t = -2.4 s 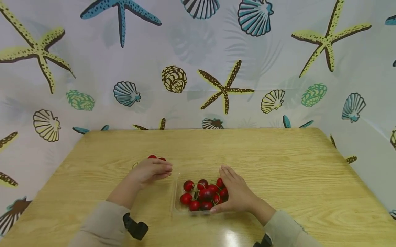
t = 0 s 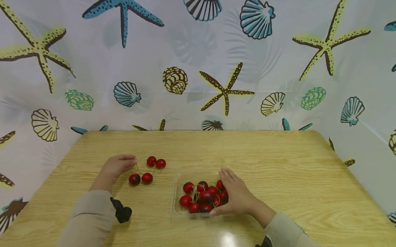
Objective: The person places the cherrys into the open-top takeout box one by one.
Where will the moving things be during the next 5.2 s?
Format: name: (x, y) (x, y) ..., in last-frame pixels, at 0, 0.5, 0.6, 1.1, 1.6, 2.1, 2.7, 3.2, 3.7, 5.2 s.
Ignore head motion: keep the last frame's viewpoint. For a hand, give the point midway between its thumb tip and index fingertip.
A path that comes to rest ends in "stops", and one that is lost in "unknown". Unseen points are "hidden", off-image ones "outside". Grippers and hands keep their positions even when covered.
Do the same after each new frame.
pair of red cherries joined by stems: (140, 178) (143, 179) (143, 179) (144, 179) (147, 175) (159, 171) (178, 173) (190, 179) (197, 184) (201, 188)
left hand: (133, 154) (136, 157) (136, 158) (134, 159) (135, 156) (146, 151) (163, 153) (176, 158) (183, 161) (186, 168)

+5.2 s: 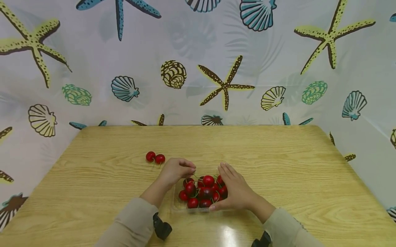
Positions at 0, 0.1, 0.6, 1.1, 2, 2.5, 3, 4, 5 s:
left hand: (185, 164) (185, 164) (182, 163) (176, 160) (160, 151) (151, 150) (146, 152) (145, 159) (145, 156)

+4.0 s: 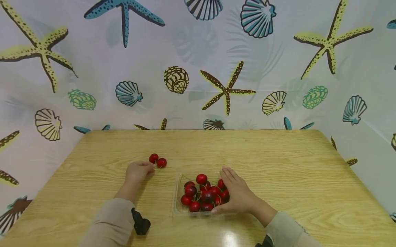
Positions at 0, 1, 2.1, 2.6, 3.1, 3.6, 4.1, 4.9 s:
pair of red cherries joined by stems: (158, 161) (162, 160) (184, 161) (192, 174) (195, 188) (196, 198) (194, 204) (192, 204)
left hand: (147, 162) (148, 159) (163, 159) (170, 166) (174, 175) (177, 180) (179, 183) (180, 182)

